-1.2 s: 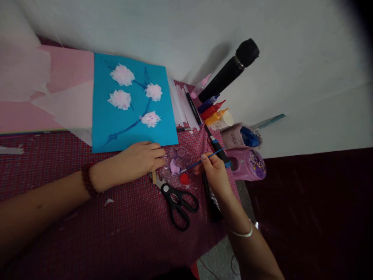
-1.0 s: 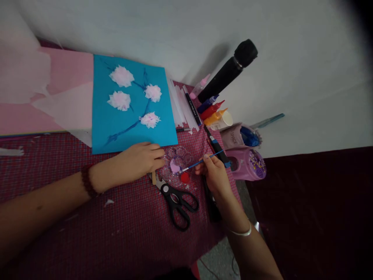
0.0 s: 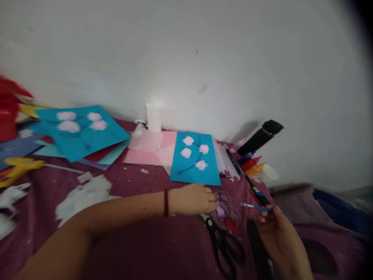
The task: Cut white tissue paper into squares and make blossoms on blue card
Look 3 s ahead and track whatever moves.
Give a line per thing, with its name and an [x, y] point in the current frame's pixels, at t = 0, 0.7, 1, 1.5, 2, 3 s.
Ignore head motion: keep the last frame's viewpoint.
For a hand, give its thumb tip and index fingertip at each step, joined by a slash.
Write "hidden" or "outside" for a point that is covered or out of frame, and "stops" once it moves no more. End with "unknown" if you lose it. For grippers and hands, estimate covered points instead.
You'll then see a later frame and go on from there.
blue paintbrush: [259, 208] [199, 215] [195, 202] [197, 201] [193, 212] [180, 244]
white tissue paper roll: [154, 118] [154, 118] [154, 118] [157, 121] [155, 118] [114, 236]
left hand: [212, 212]/[211, 211] [120, 211]/[114, 217] [133, 166]/[132, 169] [154, 112]/[148, 102] [162, 109]/[155, 99] [101, 268]/[116, 225]
right hand: [272, 208]/[268, 210] [201, 198]/[200, 202] [197, 200]/[197, 201] [204, 198]/[198, 197] unknown

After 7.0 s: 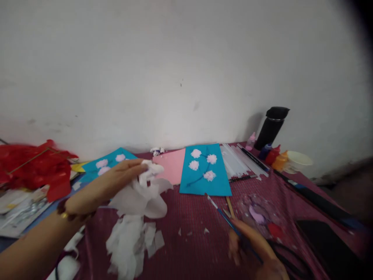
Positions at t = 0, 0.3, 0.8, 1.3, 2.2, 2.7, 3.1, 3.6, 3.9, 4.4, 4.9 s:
blue paintbrush: [234, 228] outside outside outside outside [261, 237] [253, 241] [251, 243] [248, 236] [251, 239] [275, 237]
crumpled white tissue wad: [150, 170] [201, 262] [209, 219] [210, 227] [227, 239] [223, 214] [230, 221] [222, 214] [224, 217] [226, 220] [229, 223]
left hand: [148, 168]/[154, 168] [198, 264]/[203, 247] [205, 216]/[207, 212] [204, 223]/[207, 222] [230, 237]/[227, 245] [225, 217]/[226, 221] [232, 227]/[233, 231] [226, 218]/[225, 222] [227, 222]/[226, 225] [229, 224]/[228, 228] [231, 225]/[229, 221]
right hand: [261, 258]/[230, 227] outside outside/[219, 273] outside outside/[257, 277] [275, 241]/[266, 241] [262, 249]/[254, 250] [259, 252]/[253, 260] [259, 243]/[257, 249] [263, 242]/[250, 236] [288, 243]/[275, 236]

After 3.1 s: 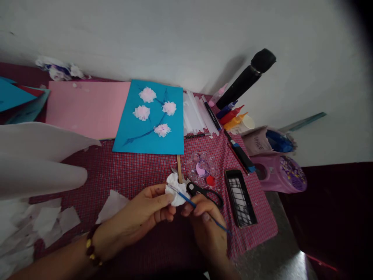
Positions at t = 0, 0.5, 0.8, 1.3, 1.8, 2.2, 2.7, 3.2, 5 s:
blue paintbrush: [197, 207] [194, 208] [192, 202] [194, 200] [218, 199] [207, 208] [202, 210] [200, 211] [259, 194]
crumpled white tissue wad: [177, 189] [169, 182] [171, 184] [172, 186] [175, 188] [178, 193] [171, 202] [172, 198] hidden
left hand: [178, 197]/[178, 199] [173, 188]/[170, 190] [174, 191]/[171, 193] [174, 192]/[173, 193] [176, 192]/[175, 185] [177, 198]/[180, 196] [169, 182]/[174, 197] [177, 192]/[174, 190] unknown
right hand: [203, 214]/[196, 218] [200, 217]/[192, 226] [201, 208]/[200, 216] [204, 202]/[193, 197] [227, 204]/[218, 199] [215, 210]/[205, 207] [207, 212]/[199, 212] [207, 216]/[197, 213] [258, 193]/[252, 188]

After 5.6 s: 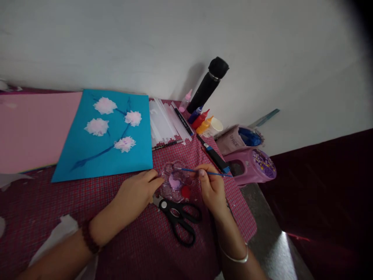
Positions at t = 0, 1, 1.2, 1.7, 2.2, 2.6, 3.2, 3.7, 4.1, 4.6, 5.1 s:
blue paintbrush: [202, 172] [187, 173] [190, 167] [186, 172] [196, 164] [193, 166] [190, 167] [191, 160] [186, 166] [202, 168] [202, 169]
left hand: [153, 187]/[162, 185] [157, 189]/[161, 188] [157, 189]/[161, 190] [158, 190]/[162, 189] [159, 190]/[160, 191] [158, 190]/[160, 191] [158, 190]/[163, 187] [158, 190]/[161, 189] [158, 191]/[160, 191] [157, 191]/[159, 192] [154, 190]/[160, 188]
right hand: [200, 170]/[194, 172] [184, 172]/[178, 176] [188, 166]/[182, 171] [181, 172]/[175, 175] [201, 160]/[198, 164] [200, 159]/[197, 164] [185, 165]/[181, 171] [187, 156]/[188, 165] [190, 154]/[191, 161] [206, 161]/[202, 166] [204, 163]/[201, 167]

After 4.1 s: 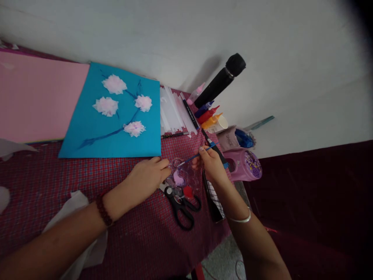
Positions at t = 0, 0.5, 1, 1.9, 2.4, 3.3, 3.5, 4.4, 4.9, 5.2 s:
blue paintbrush: [194, 157] [209, 160] [207, 161] [208, 159] [207, 161] [215, 168] [217, 173] [209, 179] [201, 168] [201, 163]
right hand: [199, 146]/[198, 153] [213, 154]/[209, 158] [211, 156]/[206, 160] [209, 156]/[204, 160] [207, 156]/[202, 160] [218, 163]/[212, 168] [213, 169]/[207, 173] [202, 177]/[197, 179] [196, 165]/[194, 172] [200, 154]/[202, 162]

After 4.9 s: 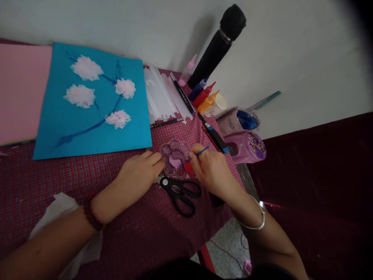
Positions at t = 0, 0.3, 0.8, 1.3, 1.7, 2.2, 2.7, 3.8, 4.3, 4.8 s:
blue paintbrush: [195, 156] [197, 150] [206, 151] [200, 159] [188, 177] [168, 196] [168, 193] [182, 154] [226, 152] [213, 148]
crumpled white tissue wad: hidden hidden hidden [135, 165] [134, 164] [139, 153] [138, 142] [148, 147] [125, 140] [172, 191]
left hand: [158, 170]/[160, 170] [157, 169]/[160, 170] [157, 170]/[160, 172] [125, 132]/[149, 139] [127, 135]/[147, 134] [132, 137]/[148, 138] [133, 128]/[158, 148] [156, 158]/[159, 158] [132, 153]/[142, 154] [159, 194]/[173, 189]
right hand: [190, 153]/[188, 161] [195, 141]/[197, 149] [212, 142]/[209, 148] [208, 153]/[200, 157] [182, 175]/[171, 177] [165, 194]/[153, 193] [168, 196]/[155, 194] [194, 152]/[184, 152] [228, 151]/[220, 149] [213, 146]/[205, 149]

